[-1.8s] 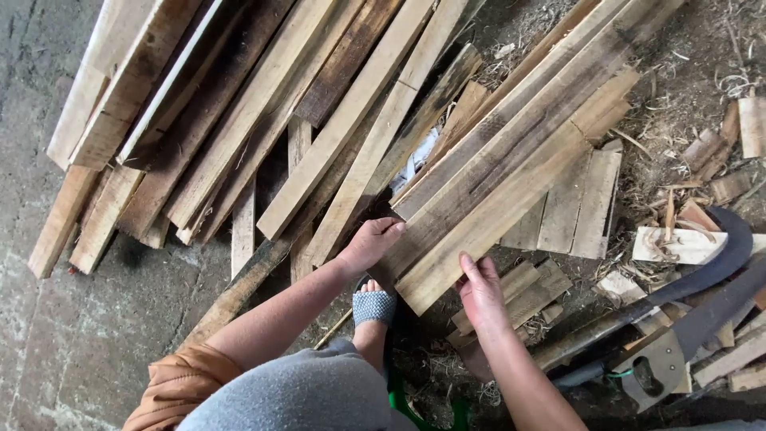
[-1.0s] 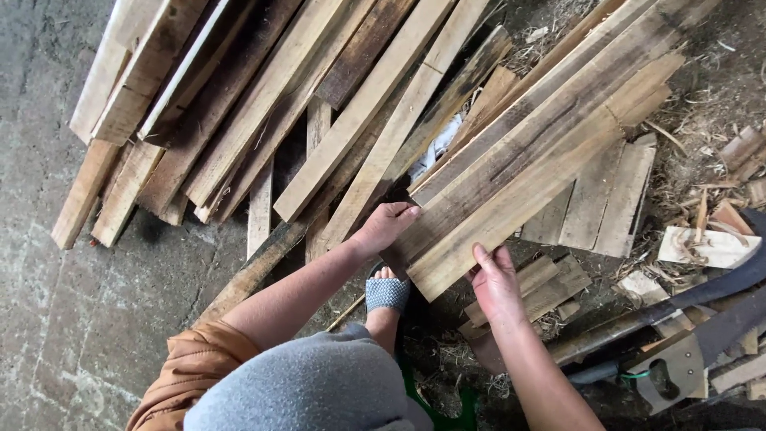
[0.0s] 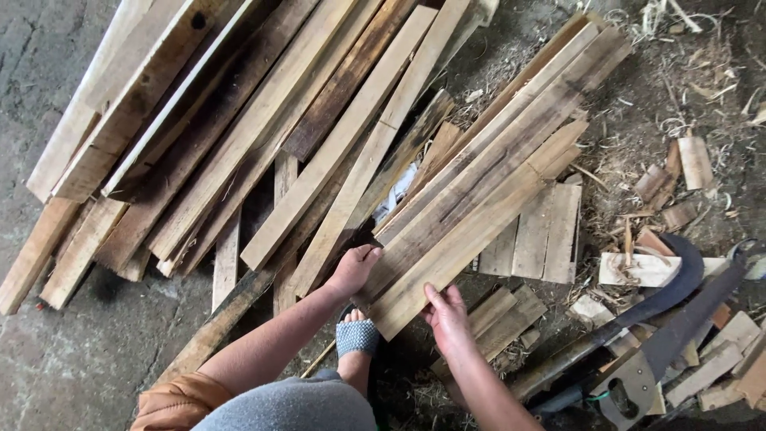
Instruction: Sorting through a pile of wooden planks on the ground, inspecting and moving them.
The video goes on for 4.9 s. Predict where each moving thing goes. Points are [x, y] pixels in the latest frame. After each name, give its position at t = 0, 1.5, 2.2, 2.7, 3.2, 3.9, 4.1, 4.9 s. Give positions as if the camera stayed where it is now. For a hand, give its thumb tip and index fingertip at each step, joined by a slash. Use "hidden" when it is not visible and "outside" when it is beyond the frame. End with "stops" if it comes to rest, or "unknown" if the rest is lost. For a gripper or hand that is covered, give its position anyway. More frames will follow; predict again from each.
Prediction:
long grey-brown plank with dark streak: [493, 168] [491, 170] [487, 169] [487, 171] [488, 172] [474, 180] [477, 181] [492, 200]
pale yellowish plank with jagged broken end: [481, 230] [478, 230] [479, 229] [478, 230] [478, 231] [487, 240] [497, 247] [491, 261]
left hand: [378, 254]/[380, 259] [378, 251]/[379, 260] [381, 265]/[383, 267] [381, 272]/[381, 272] [377, 278]/[376, 276] [379, 290]/[385, 287] [382, 292]/[389, 286] [402, 331]/[419, 317]
right hand: [431, 286]/[437, 284] [424, 289]/[449, 282] [426, 290]/[449, 284] [426, 291]/[448, 285] [427, 292]/[448, 287] [456, 296]/[468, 298] [472, 306]/[467, 308] [468, 324]/[484, 310]

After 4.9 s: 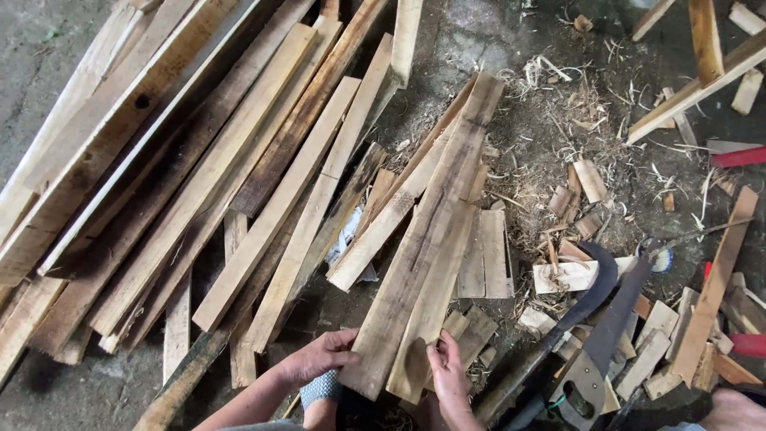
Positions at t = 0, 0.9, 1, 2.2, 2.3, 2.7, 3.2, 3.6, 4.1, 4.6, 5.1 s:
long grey-brown plank with dark streak: [427, 227] [454, 209] [456, 209] [727, 122] [724, 119] [718, 123] [724, 136] [718, 137] [711, 132] [687, 144] [425, 266]
pale yellowish plank with jagged broken end: [440, 285] [445, 263] stops
left hand: [362, 360]/[377, 344] [384, 395]/[390, 347] [390, 405]/[392, 352] [350, 383]/[323, 354] [350, 384]/[323, 354] [348, 381]/[321, 355] [345, 390]/[322, 358] [346, 390]/[318, 363] [345, 396]/[318, 366] [346, 373]/[359, 359] [390, 260]/[398, 209]
right hand: [428, 347]/[442, 332] [387, 344]/[420, 319] [389, 343]/[418, 318] [714, 205]/[721, 205] [718, 200]/[721, 200] [714, 201]/[714, 198] [725, 207]/[716, 209] [720, 209]/[717, 200] [707, 204]/[712, 194] [682, 254]/[711, 226] [564, 329]/[558, 312]

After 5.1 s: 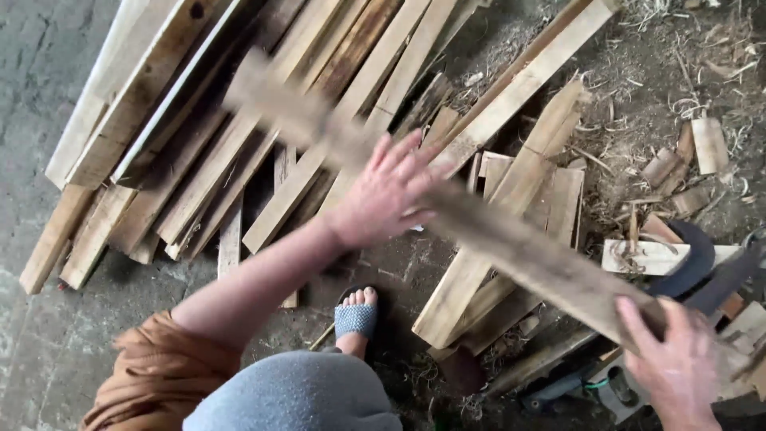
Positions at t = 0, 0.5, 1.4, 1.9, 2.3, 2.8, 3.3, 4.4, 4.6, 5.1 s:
long grey-brown plank with dark streak: [479, 225] [404, 236] [438, 189] [435, 199] [431, 196] [436, 197] [434, 184] [400, 254] [393, 182] [581, 239]
pale yellowish plank with jagged broken end: [503, 210] [503, 210] [540, 173] [537, 175] [534, 171] [535, 178] [534, 190] [527, 191] [527, 191] [528, 200]
left hand: [441, 215]/[459, 158] [384, 237]/[370, 248] [388, 227]/[376, 235] [387, 229]/[375, 237] [385, 227]/[373, 235] [385, 227]/[372, 236] [385, 212]/[374, 219] [411, 256]/[413, 261] [420, 266]/[447, 254] [418, 270]/[421, 246]
right hand: [633, 318]/[630, 299] [544, 287]/[599, 266] [473, 241]/[480, 237] [469, 242]/[477, 235] [466, 244]/[474, 237] [468, 248]/[476, 242] [470, 258]/[478, 252] [458, 305]/[463, 293] [473, 310]/[472, 301] [578, 267]/[589, 261]

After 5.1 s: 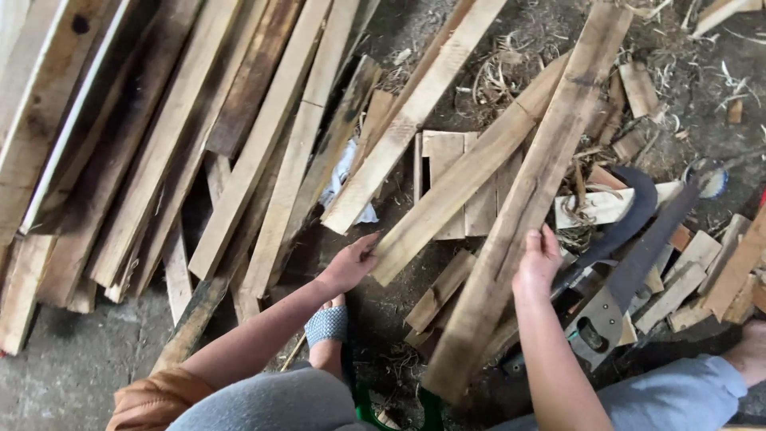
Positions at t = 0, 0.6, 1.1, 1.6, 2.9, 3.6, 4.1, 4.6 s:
long grey-brown plank with dark streak: [529, 201] [524, 186] [523, 183] [503, 192] [625, 241] [566, 248] [594, 265] [614, 313]
pale yellowish plank with jagged broken end: [473, 171] [475, 173] [467, 178] [468, 180] [508, 142] [564, 205] [577, 230] [586, 205]
left hand: [377, 262]/[377, 237] [378, 273]/[378, 260] [381, 291]/[379, 280] [383, 294]/[383, 282] [463, 240]/[448, 222] [572, 422]/[556, 331] outside/[570, 347] [568, 413]/[569, 323]
right hand: [531, 229]/[541, 221] [487, 279]/[500, 276] [487, 256]/[490, 255] [467, 274]/[471, 267] [599, 361]/[604, 349] outside outside outside

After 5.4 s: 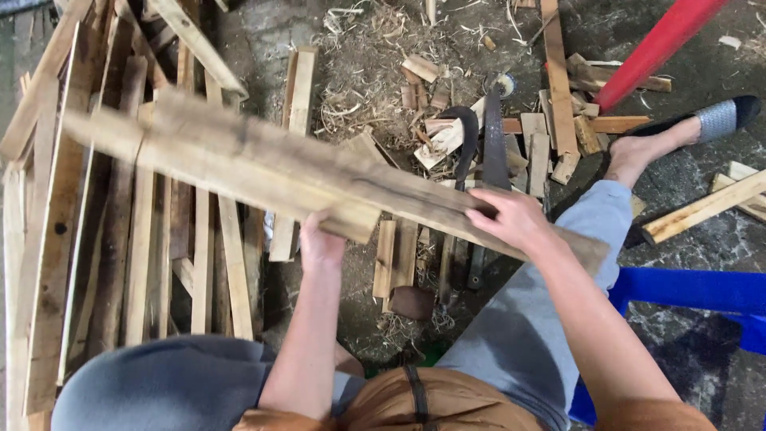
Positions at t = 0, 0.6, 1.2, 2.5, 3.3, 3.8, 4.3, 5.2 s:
long grey-brown plank with dark streak: [377, 186] [358, 203] [362, 216] [351, 211] [354, 213] [354, 214] [351, 209] [331, 147]
pale yellowish plank with jagged broken end: [227, 176] [227, 233] [250, 244] [249, 238] [247, 237] [247, 229] stops
left hand: [330, 216]/[315, 199] [309, 243]/[305, 235] [322, 250]/[313, 250] [315, 246]/[304, 254] [311, 248]/[299, 256] [346, 207]/[345, 194] [350, 202]/[345, 195] [321, 139]/[318, 142]
right hand: [470, 216]/[471, 196] [408, 202]/[408, 187] [409, 213]/[410, 201] [356, 226]/[361, 230] [349, 224]/[362, 231] [366, 253]/[369, 255] [406, 273]/[400, 273] [419, 262]/[414, 265]

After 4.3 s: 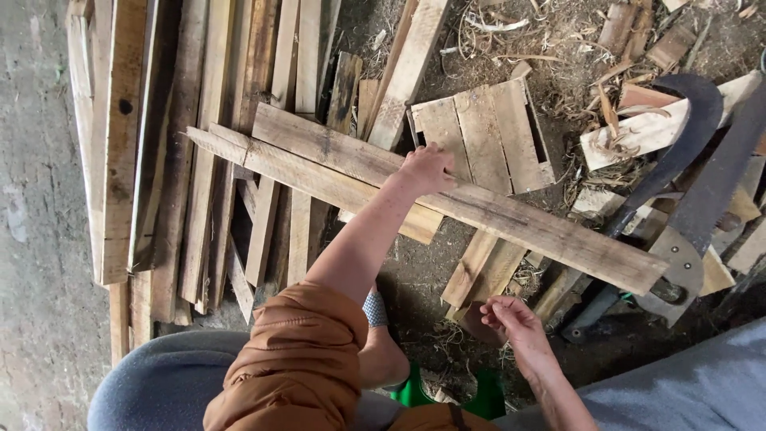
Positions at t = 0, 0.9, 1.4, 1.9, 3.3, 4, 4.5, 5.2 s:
long grey-brown plank with dark streak: [455, 198] [473, 155] outside outside outside outside outside [503, 213]
left hand: [457, 190]/[453, 173] [462, 141]/[454, 136] outside outside outside outside outside [470, 200]/[465, 209]
right hand: [495, 309]/[487, 304] [516, 294]/[506, 290] [515, 229]/[515, 221] [460, 172]/[470, 158] [454, 177]/[461, 161] [453, 180]/[461, 160] [453, 176]/[463, 156] [562, 329]/[584, 305]

